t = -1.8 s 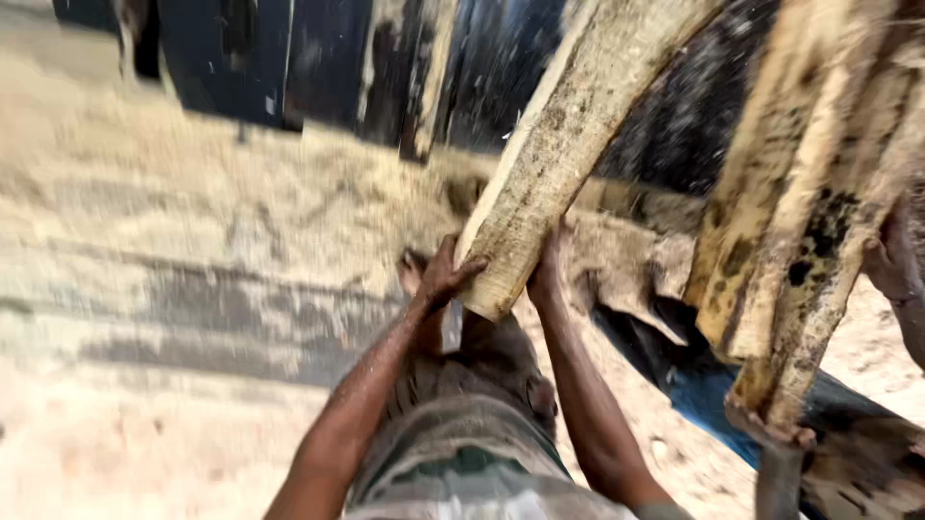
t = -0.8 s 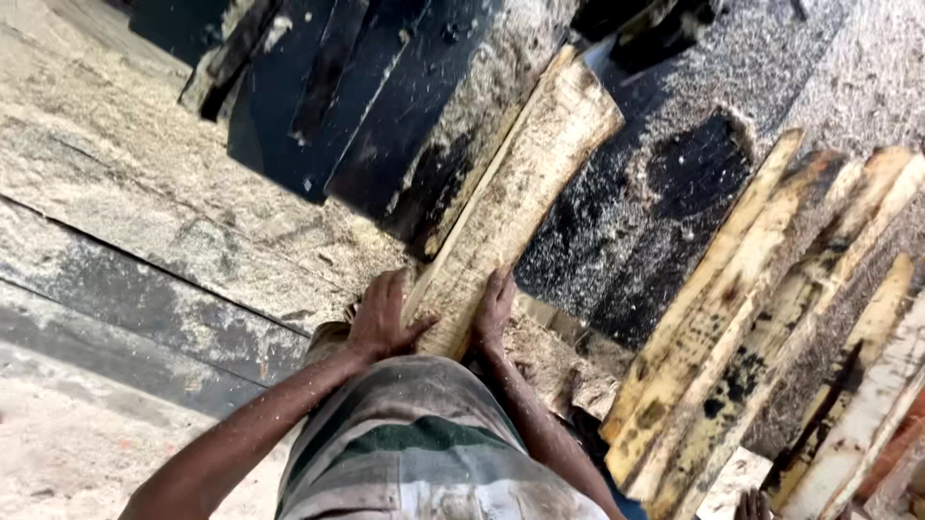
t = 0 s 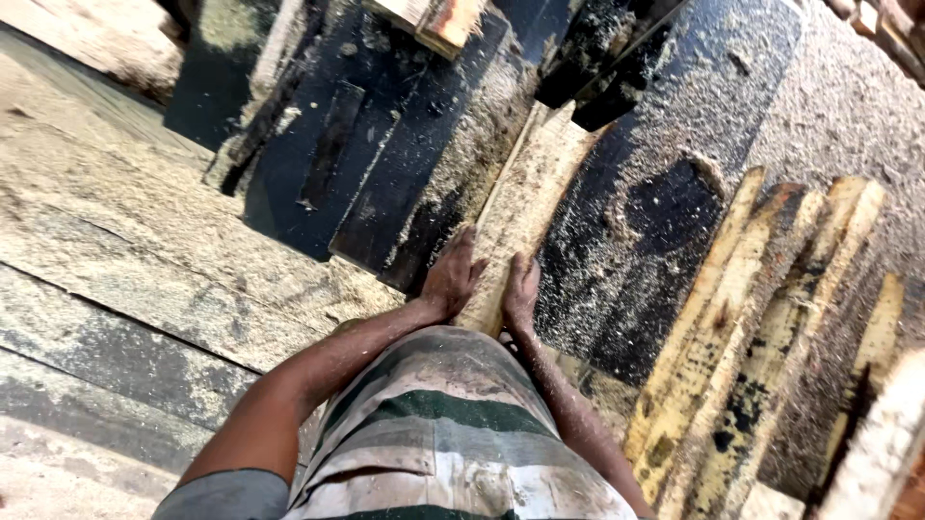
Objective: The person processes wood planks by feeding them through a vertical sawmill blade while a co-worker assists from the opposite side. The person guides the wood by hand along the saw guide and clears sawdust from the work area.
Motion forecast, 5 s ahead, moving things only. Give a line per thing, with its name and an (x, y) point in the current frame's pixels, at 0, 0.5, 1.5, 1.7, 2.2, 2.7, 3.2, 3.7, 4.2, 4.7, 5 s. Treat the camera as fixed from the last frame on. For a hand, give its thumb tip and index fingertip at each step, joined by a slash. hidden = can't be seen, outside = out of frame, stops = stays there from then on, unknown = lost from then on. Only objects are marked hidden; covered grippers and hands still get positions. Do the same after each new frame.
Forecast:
short pale log slab: (520, 202) (535, 185) (539, 193) (555, 155) (582, 129) (634, 135) (634, 135) (593, 243) (441, 284) (504, 177) (524, 145)
left hand: (484, 265)/(469, 231) (490, 238)/(476, 212) (477, 239)/(478, 225) (492, 204)/(496, 191) (491, 201)/(488, 185) (414, 403)/(413, 394) (372, 449)/(371, 446) (416, 397)/(414, 385) (377, 398)/(367, 386) (451, 279)/(430, 240) (493, 213)/(478, 177)
right hand: (521, 263)/(533, 263) (527, 242)/(545, 239) (540, 263)/(534, 257) (563, 227)/(559, 227) (616, 146)/(617, 152) (639, 153)/(655, 150) (488, 392)/(491, 374) (539, 289)/(617, 284) (383, 336)/(467, 311) (450, 224)/(533, 208) (488, 163)/(570, 152)

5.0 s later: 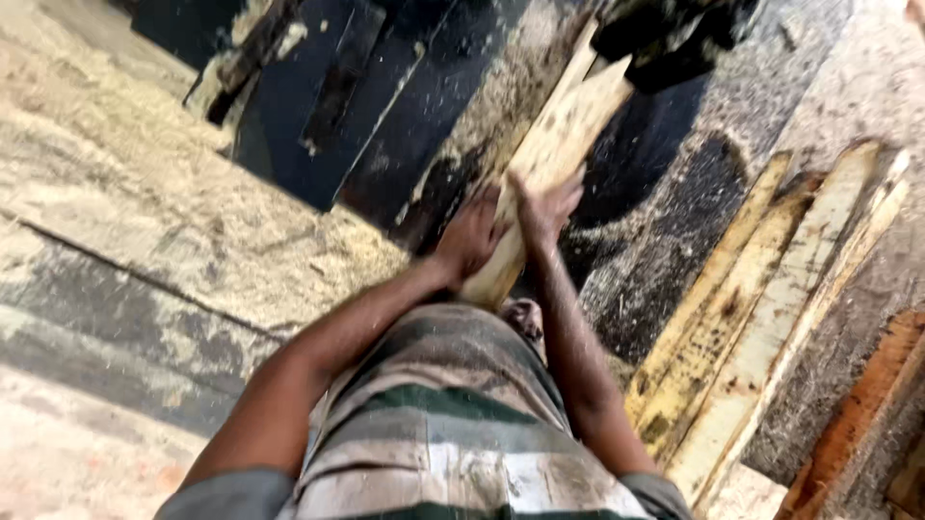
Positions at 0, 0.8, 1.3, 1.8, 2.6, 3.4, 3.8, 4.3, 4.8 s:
short pale log slab: (549, 152) (535, 151) (591, 91) (611, 80) (623, 148) (505, 259) (538, 188) (541, 172) (523, 205)
left hand: (512, 221)/(498, 180) (464, 224)/(463, 208) (538, 115)/(538, 112) (502, 210)/(501, 196) (419, 333)/(417, 326) (422, 363)/(403, 348) (477, 346)/(457, 277) (515, 284)/(494, 202) (450, 279)/(452, 262)
right hand: (510, 167)/(594, 163) (514, 242)/(526, 231) (597, 144)/(600, 143) (670, 53)/(658, 54) (583, 256)/(607, 246) (436, 311)/(511, 296) (469, 255)/(539, 242) (505, 199)/(568, 190) (501, 294)/(503, 276)

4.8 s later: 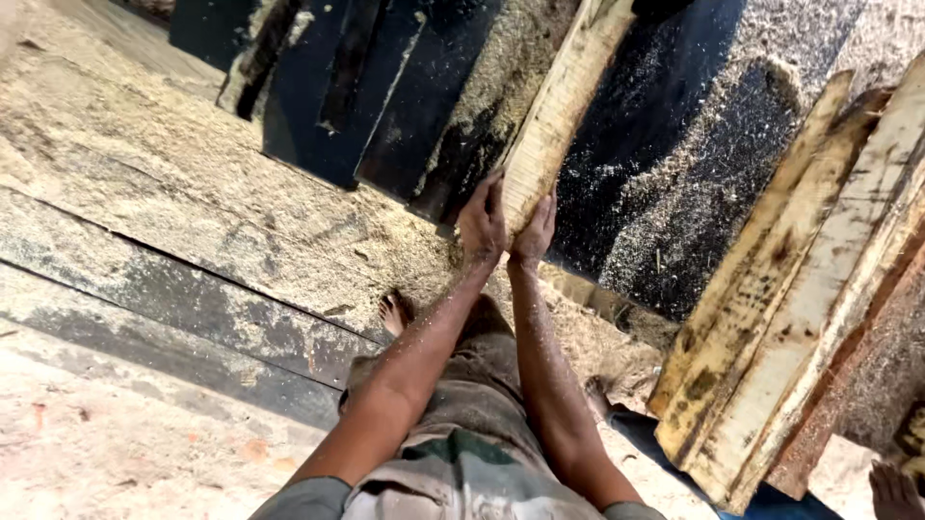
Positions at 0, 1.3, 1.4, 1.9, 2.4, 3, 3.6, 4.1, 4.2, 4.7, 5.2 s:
short pale log slab: (561, 108) hidden hidden (629, 86) (531, 207) (556, 138) (581, 100) (596, 128) (595, 129) (629, 72) (651, 45)
left hand: (493, 191)/(492, 176) (443, 228)/(440, 222) (417, 264)/(413, 261) (452, 262)/(450, 261) (474, 304)/(461, 297) (505, 256)/(485, 222) (573, 201)/(553, 124) (527, 206)/(529, 186) (527, 206)/(531, 189) (578, 132)/(578, 119) (587, 72)/(586, 73)
right hand: (545, 205)/(545, 192) (660, 21)/(685, 1) (573, 136)/(610, 95) (609, 165)/(640, 151) (479, 242)/(543, 224) (503, 185)/(567, 164) (550, 117)/(613, 102) (555, 225)/(549, 204) (559, 224)/(555, 205) (608, 154)/(604, 139) (673, 70)/(654, 60)

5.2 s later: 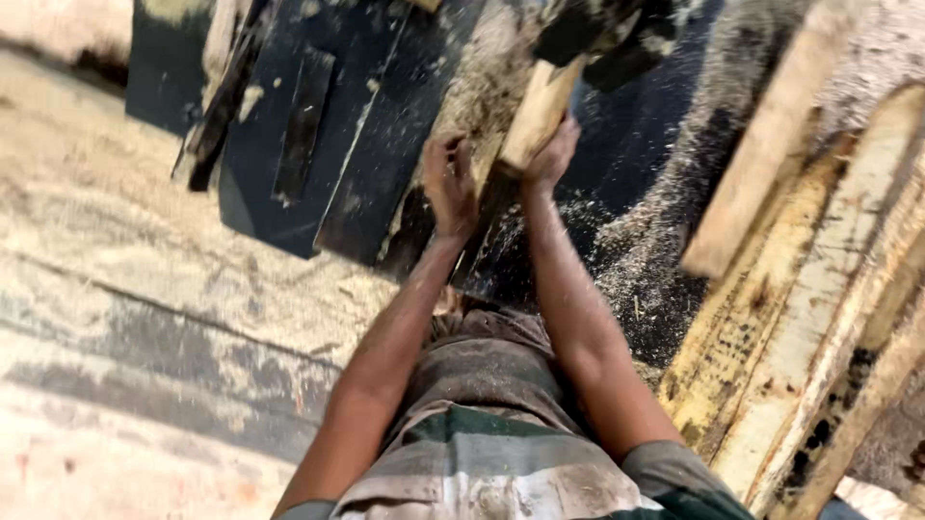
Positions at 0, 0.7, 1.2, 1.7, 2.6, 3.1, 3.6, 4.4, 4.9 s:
short pale log slab: (546, 104) (564, 109) (578, 113) (508, 215) (445, 230) (443, 212) (449, 204) (484, 160) (446, 149)
long thin reddish-brown plank: (770, 130) (770, 130) (770, 130) (770, 130) (770, 130) (770, 130) (770, 130) (770, 130) (618, 363)
left hand: (463, 153)/(466, 151) (405, 338)/(406, 332) (420, 376)/(422, 375) (404, 390)/(398, 369) (394, 377)/(384, 344) (408, 351)/(372, 321) (393, 350)/(393, 324) (445, 237)/(449, 223) (425, 197)/(428, 175)
right hand: (570, 127)/(554, 116) (592, 163)/(597, 150) (587, 251)/(593, 241) (463, 284)/(513, 256) (411, 273)/(454, 256) (401, 237)/(467, 222) (404, 279)/(450, 260) (453, 198)/(482, 179) (529, 390)/(594, 390)

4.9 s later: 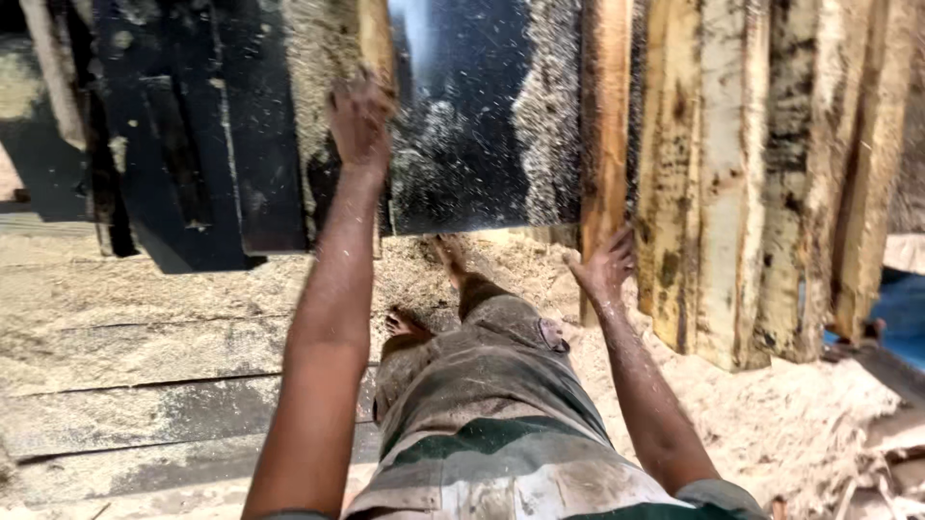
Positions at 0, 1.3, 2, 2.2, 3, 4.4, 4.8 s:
long thin reddish-brown plank: (607, 116) (372, 287) (364, 251) (364, 224) (370, 120) (386, 75) (399, 34)
left hand: (377, 94)/(368, 69) (408, 495)/(393, 463) (391, 450)/(377, 422) (393, 427)/(376, 406) (398, 307)/(370, 287) (366, 220)/(337, 200) (371, 315)/(368, 308)
right hand: (564, 249)/(627, 219) (364, 369)/(391, 321) (354, 312)/(374, 276) (345, 296)/(376, 269) (378, 243)/(392, 212) (386, 130)/(388, 128) (411, 105)/(431, 73)

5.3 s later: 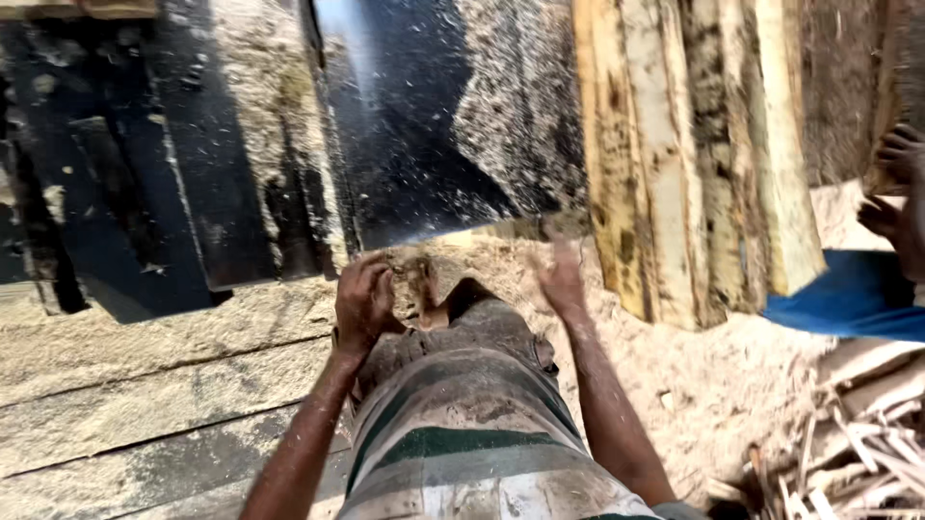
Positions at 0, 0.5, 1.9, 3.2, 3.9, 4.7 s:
long pale plank with brown edge: hidden (377, 52) (382, 275) (290, 132) hidden hidden
whitish bark-edged slab: (665, 130) (665, 130) (665, 130) (665, 130) (573, 40) (499, 144)
left hand: (393, 273)/(390, 269) (439, 268)/(428, 259) (383, 478)/(383, 484) (321, 303)/(316, 286) (347, 235)/(344, 221) (448, 314)/(436, 294)
right hand: (534, 255)/(553, 226) (619, 237)/(677, 210) (403, 354)/(415, 317) (364, 198)/(365, 169) (593, 211)/(647, 176) (493, 229)/(540, 203)

